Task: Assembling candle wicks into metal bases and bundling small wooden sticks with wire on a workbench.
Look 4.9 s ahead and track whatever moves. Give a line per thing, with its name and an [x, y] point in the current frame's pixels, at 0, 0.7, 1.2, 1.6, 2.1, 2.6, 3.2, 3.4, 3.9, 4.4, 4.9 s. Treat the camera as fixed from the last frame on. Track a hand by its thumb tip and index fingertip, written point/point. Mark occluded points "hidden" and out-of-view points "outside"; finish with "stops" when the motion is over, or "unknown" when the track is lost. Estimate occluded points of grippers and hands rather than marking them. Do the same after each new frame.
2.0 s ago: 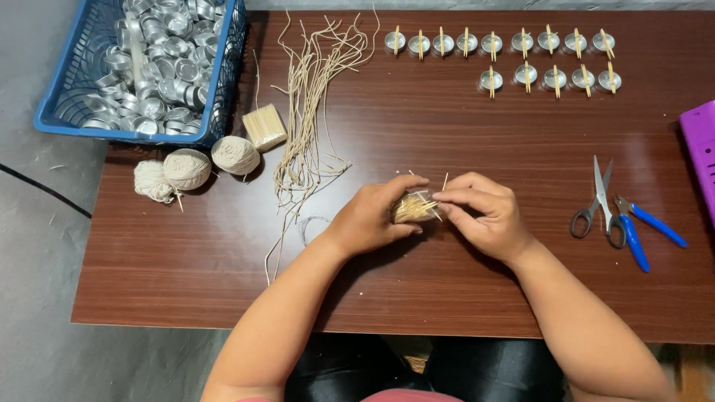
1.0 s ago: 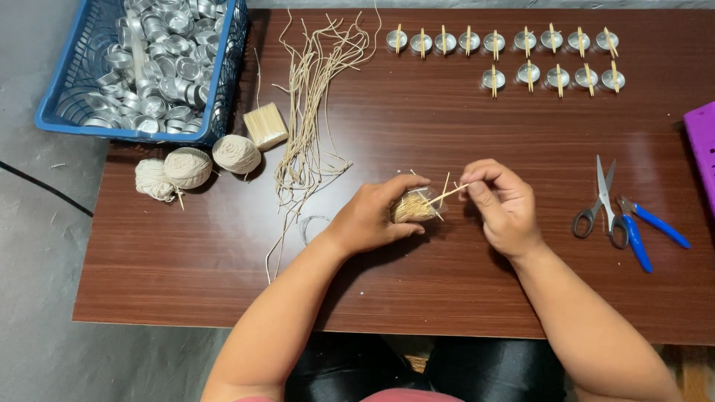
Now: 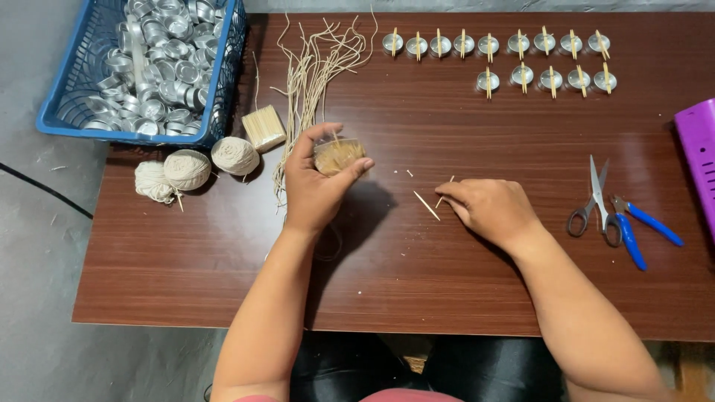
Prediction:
open plastic bag of toothpicks: [338, 155] [331, 153] [249, 176] [239, 201] [240, 209] stops
wooden toothpick: hidden hidden hidden [477, 167] [462, 179] [452, 182] [433, 190] [436, 191] [443, 191] [431, 183] [459, 214]
wooden toothpick: [427, 205] [427, 205] [426, 202] [476, 167] [460, 178] [452, 180] [436, 186] [437, 188] [436, 191] [426, 182] [446, 203]
short piece of cotton wick: [445, 191] hidden hidden hidden hidden hidden [463, 189] [451, 192] [445, 184] [455, 186] [465, 188]
left hand: [372, 163]/[338, 127] [360, 156]/[326, 122] [272, 173]/[255, 146] [252, 197]/[233, 174] [245, 182]/[226, 174] [452, 185]/[453, 175] [438, 198]/[439, 190] [441, 200]/[440, 191] [440, 204]/[435, 191] [432, 193]/[430, 180] [449, 216]/[453, 207]
right hand: [449, 198]/[443, 195] [457, 200]/[450, 195] [434, 208]/[438, 204] [477, 173]/[475, 180] [463, 186]/[458, 189] [456, 191]/[446, 193] [457, 184]/[443, 171] [445, 189]/[446, 166] [438, 192]/[446, 169] [475, 212]/[474, 205] [467, 186]/[464, 184]

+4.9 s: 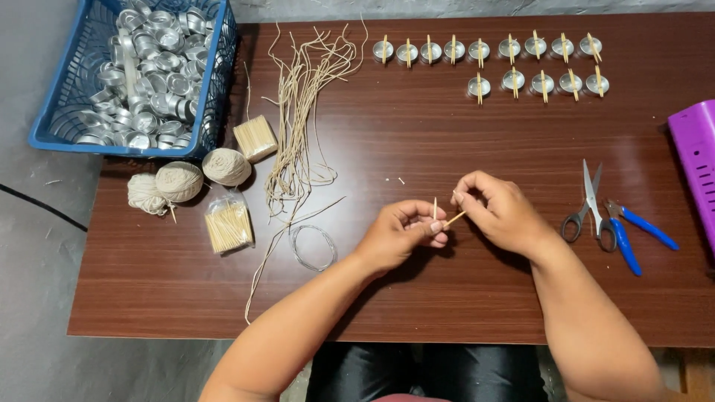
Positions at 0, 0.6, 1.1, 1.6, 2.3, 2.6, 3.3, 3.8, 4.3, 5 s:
wooden toothpick: [450, 222] [437, 202] [438, 208] [430, 205] [437, 209] [437, 212] [435, 216] [432, 220] [430, 211] [431, 213]
wooden toothpick: [435, 213] [421, 196] [430, 200] [431, 200] [436, 207] [436, 210] [434, 214] [430, 218] [428, 209] [428, 210]
left hand: [441, 224]/[445, 215] [428, 209]/[429, 193] [428, 210]/[432, 191] [427, 207]/[426, 200] [432, 214]/[432, 206] [435, 222]/[433, 211] [432, 223]/[431, 221] [433, 224]/[435, 224] [430, 214]/[433, 215] [430, 217]/[433, 219]
right hand: [458, 194]/[455, 192] [437, 199]/[433, 189] [434, 202]/[436, 181] [435, 207]/[433, 173] [438, 214]/[434, 187] [439, 218]/[434, 199] [432, 220]/[427, 206] [434, 222]/[428, 200] [434, 210]/[437, 188] [434, 214]/[436, 190]

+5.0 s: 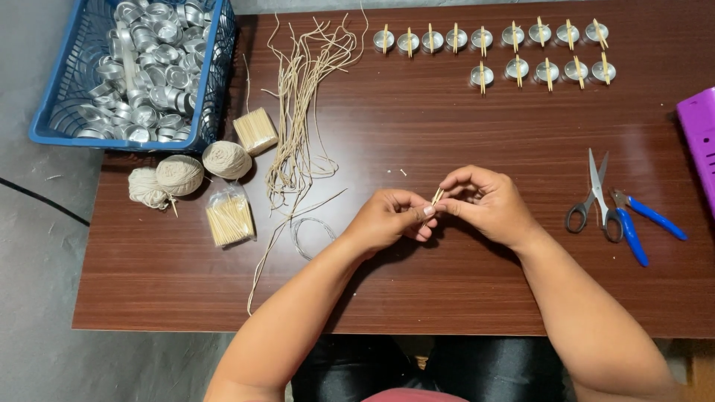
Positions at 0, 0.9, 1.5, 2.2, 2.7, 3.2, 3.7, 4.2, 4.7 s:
right hand: [437, 205]/[438, 181] [439, 219]/[433, 201] [433, 213]/[430, 200] [435, 207]/[430, 202] [440, 205]/[433, 202] [442, 205]/[436, 207] stops

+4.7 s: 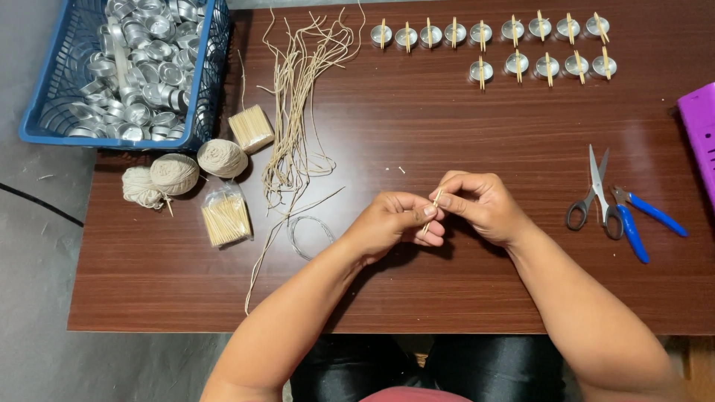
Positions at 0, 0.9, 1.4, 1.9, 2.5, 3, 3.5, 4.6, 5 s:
wooden toothpick: [431, 213] [438, 210] [439, 206] [403, 166] [527, 315] [428, 210] [401, 149] [375, 144] [396, 158]
wooden toothpick: [429, 212] [435, 209] [437, 205] [401, 165] [527, 312] [425, 208] [398, 149] [373, 144] [394, 158]
short piece of cotton wick: hidden hidden hidden [403, 163] [529, 311] [429, 209] [402, 146] [375, 141] [396, 155]
coil of thin silver wire: [312, 238] [312, 238] [312, 238] [312, 238] [312, 238] [372, 214] [433, 191] [408, 194] [421, 194]
left hand: [435, 208]/[441, 213] [435, 210]/[449, 212] [441, 213]/[444, 208] [405, 174]/[409, 173] [511, 321]/[522, 312] [425, 222]/[433, 221] [402, 162]/[409, 163] [378, 157]/[386, 153] [399, 169]/[405, 169]
right hand: [436, 196]/[436, 206] [443, 188]/[443, 197] [441, 195]/[441, 203] [452, 178]/[450, 158] [359, 264]/[341, 239] [405, 219]/[389, 220] [455, 162]/[445, 166] [404, 212]/[404, 215] [445, 175]/[439, 177]

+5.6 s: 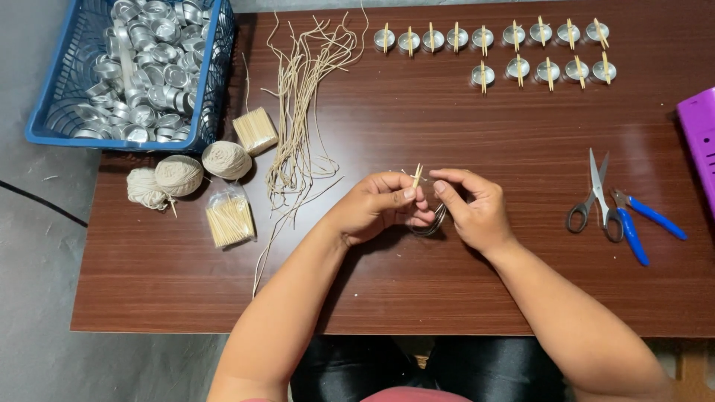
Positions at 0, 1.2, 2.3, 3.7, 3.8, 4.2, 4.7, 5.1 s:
wooden toothpick: [417, 181] [412, 167] [406, 161] [425, 182] [432, 190] [436, 198] [436, 211] [438, 203]
wooden toothpick: [414, 180] [410, 166] [404, 160] [423, 181] [430, 189] [435, 195] [435, 208] [436, 201]
short piece of cotton wick: [417, 178] [413, 166] [406, 160] [426, 181] [432, 188] hidden hidden hidden
coil of thin silver wire: [423, 210] [421, 201] [417, 188] [447, 216] [436, 221] [435, 221] [439, 224] [434, 230]
left hand: [417, 191]/[423, 196] [412, 178]/[417, 182] [406, 169]/[412, 175] [424, 189]/[430, 191] [431, 198]/[436, 201] [430, 204]/[434, 211] [426, 216]/[428, 225] [429, 206]/[431, 214]
right hand: [437, 180]/[432, 174] [448, 179]/[450, 162] [441, 196]/[436, 199] [452, 189]/[452, 178] [432, 192]/[431, 179] [434, 195]/[433, 203] [431, 210]/[426, 213] [435, 206]/[431, 199]

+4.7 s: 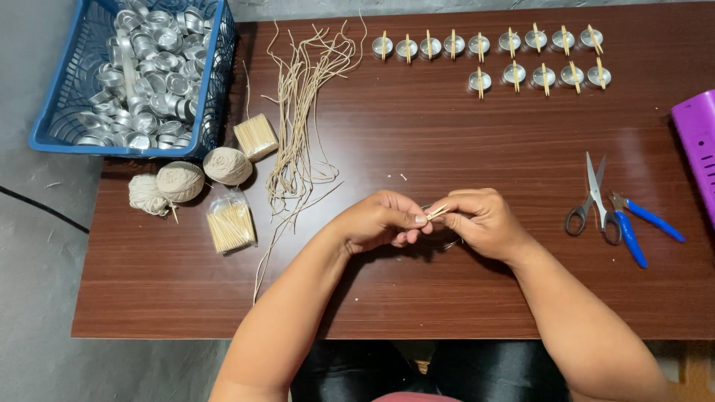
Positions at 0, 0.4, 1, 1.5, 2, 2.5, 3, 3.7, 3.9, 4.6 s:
wooden toothpick: [435, 214] [436, 207] [438, 208] [439, 204] [438, 201] [434, 198] [423, 189] [423, 191] [423, 191] [427, 198]
wooden toothpick: [433, 212] [435, 204] [437, 205] [438, 202] [437, 199] [433, 196] [422, 187] [422, 188] [422, 189] [426, 196]
coil of thin silver wire: [438, 228] [433, 234] [433, 236] [435, 238] [434, 240] [427, 233] [432, 223] [430, 218] [431, 220] [423, 230]
left hand: [425, 220]/[427, 228] [427, 210]/[430, 218] [433, 214]/[434, 222] [436, 213]/[440, 217] [439, 208]/[445, 213] [426, 201]/[436, 213] [415, 193]/[423, 207] [415, 195]/[423, 209] [415, 196]/[423, 207] [418, 198]/[425, 214]
right hand: [430, 213]/[425, 216] [434, 210]/[430, 203] [432, 209]/[430, 209] [435, 201]/[432, 202] [433, 195]/[433, 197] [431, 196]/[432, 198] [453, 182]/[444, 191] [448, 187]/[449, 196] [451, 183]/[450, 197] [451, 184]/[431, 177]

